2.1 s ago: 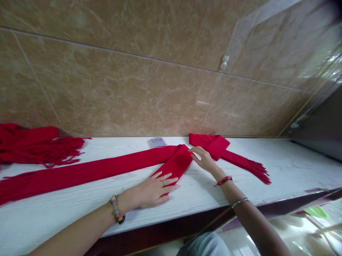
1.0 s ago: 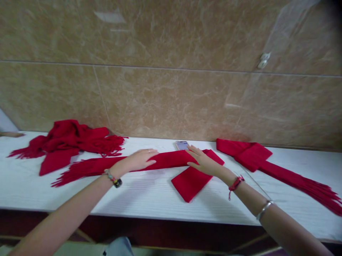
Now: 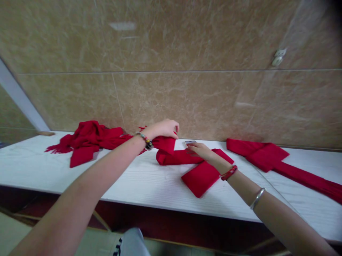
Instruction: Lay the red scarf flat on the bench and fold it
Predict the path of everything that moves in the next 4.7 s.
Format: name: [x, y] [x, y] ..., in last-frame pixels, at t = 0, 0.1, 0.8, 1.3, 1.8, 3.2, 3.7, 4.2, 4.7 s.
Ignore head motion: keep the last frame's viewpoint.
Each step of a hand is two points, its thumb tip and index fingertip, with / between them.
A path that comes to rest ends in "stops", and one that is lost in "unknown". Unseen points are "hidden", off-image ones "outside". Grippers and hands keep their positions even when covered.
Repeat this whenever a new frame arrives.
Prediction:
red fringed scarf: [182, 158] [193, 159] [193, 167] [199, 162] [200, 168] [199, 162] [200, 160] [206, 165] [205, 163]
left hand: [175, 139]/[177, 134] [190, 152]/[192, 147] [189, 160]/[195, 160] [194, 148]/[191, 149] [198, 159]/[202, 158] [195, 158]/[194, 149] [191, 153]/[192, 146] [205, 177]/[203, 155] [197, 171]/[198, 154]
right hand: [188, 147]/[183, 146] [197, 149]/[191, 149] [205, 169]/[200, 169] [216, 169]/[211, 167] [213, 159]/[212, 160] [208, 172]/[212, 167] [222, 166]/[220, 162] [234, 163]/[227, 162] [238, 172]/[237, 172]

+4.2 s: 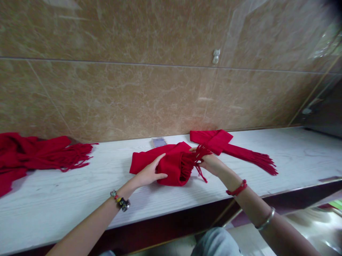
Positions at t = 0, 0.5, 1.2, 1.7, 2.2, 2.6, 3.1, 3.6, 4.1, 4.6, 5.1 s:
red fringed scarf: [169, 164] [168, 162] [168, 163] [167, 164] [167, 165] [169, 166] [169, 168] [162, 167] [167, 162] [166, 162] [168, 165]
left hand: [168, 177]/[166, 154] [162, 172]/[162, 154] [160, 170]/[161, 157] [160, 172]/[162, 161] [138, 155]/[135, 148] [142, 156]/[141, 152] [137, 156]/[138, 156] [146, 150]/[147, 151] [162, 187]/[169, 184] [165, 183]/[173, 178] [166, 174]/[170, 162]
right hand: [192, 156]/[187, 157] [196, 164]/[195, 164] [207, 179]/[206, 181] [194, 178]/[193, 180] unknown

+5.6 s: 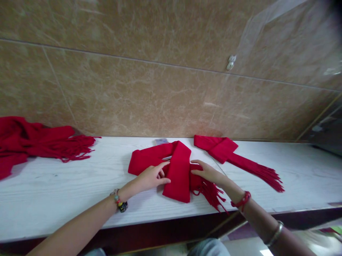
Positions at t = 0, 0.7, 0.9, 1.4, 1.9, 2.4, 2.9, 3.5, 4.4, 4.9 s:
red fringed scarf: [176, 169] [183, 171] [184, 170] [178, 162] [178, 165] [180, 163] [179, 163] [180, 170] [183, 163] [183, 163]
left hand: [169, 180]/[172, 163] [164, 173]/[168, 169] [152, 151]/[152, 148] [150, 152]/[149, 143] [170, 168]/[170, 162] [175, 186]/[179, 163] [173, 173]/[176, 166] [171, 169]/[179, 161] [170, 179]/[178, 169] [168, 184]/[174, 175]
right hand: [193, 171]/[189, 163] [216, 178]/[208, 170] [202, 157]/[200, 153] [186, 140]/[185, 141] [186, 149]/[187, 145] [187, 146]/[188, 141] [194, 166]/[189, 154] [191, 165]/[189, 154] [188, 141]/[189, 139] [199, 169]/[197, 165]

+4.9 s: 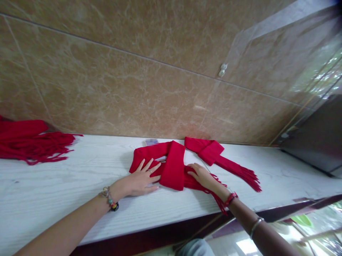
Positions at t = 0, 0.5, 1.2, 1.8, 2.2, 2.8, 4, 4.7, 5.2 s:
left hand: [158, 189]/[163, 179] [169, 184]/[165, 179] [157, 178]/[163, 171] [142, 156]/[136, 147] [138, 160]/[141, 155] [163, 183]/[165, 167] [162, 189]/[165, 168] [161, 183]/[164, 169] [187, 181]/[188, 180]
right hand: [189, 172]/[187, 168] [189, 169]/[186, 163] [190, 164]/[187, 161] [175, 143]/[176, 141] [177, 140]/[174, 139] [174, 164]/[173, 154] [213, 191]/[194, 180] [227, 182]/[211, 177] [209, 185]/[202, 185]

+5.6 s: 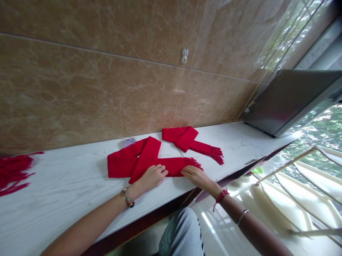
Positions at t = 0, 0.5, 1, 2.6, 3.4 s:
red fringed scarf: [147, 159] [146, 159] [147, 159] [148, 163] [172, 154]
left hand: [163, 177]/[166, 175] [162, 175]/[165, 175] [162, 178]/[169, 176] [117, 163]/[117, 159] [140, 153]/[139, 145]
right hand: [184, 174]/[180, 174] [182, 172]/[181, 174] [187, 177]/[181, 177] [155, 139]/[154, 137] [186, 133]/[185, 129]

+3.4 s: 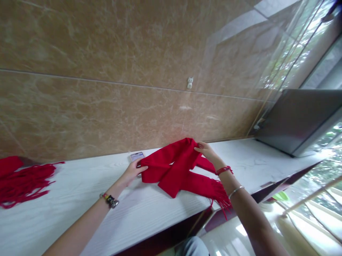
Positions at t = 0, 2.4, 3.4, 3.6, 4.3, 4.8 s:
red fringed scarf: [179, 169] [194, 153] stops
left hand: [149, 167]/[148, 159] [182, 159]/[183, 154] [192, 168]/[194, 162] [192, 168]/[194, 162] [192, 169]/[194, 160] [190, 167]/[191, 157]
right hand: [193, 149]/[192, 145] [214, 166]/[215, 166] [227, 164]/[225, 159] [220, 167]/[219, 160] [223, 167]/[223, 159] [213, 163]/[213, 156]

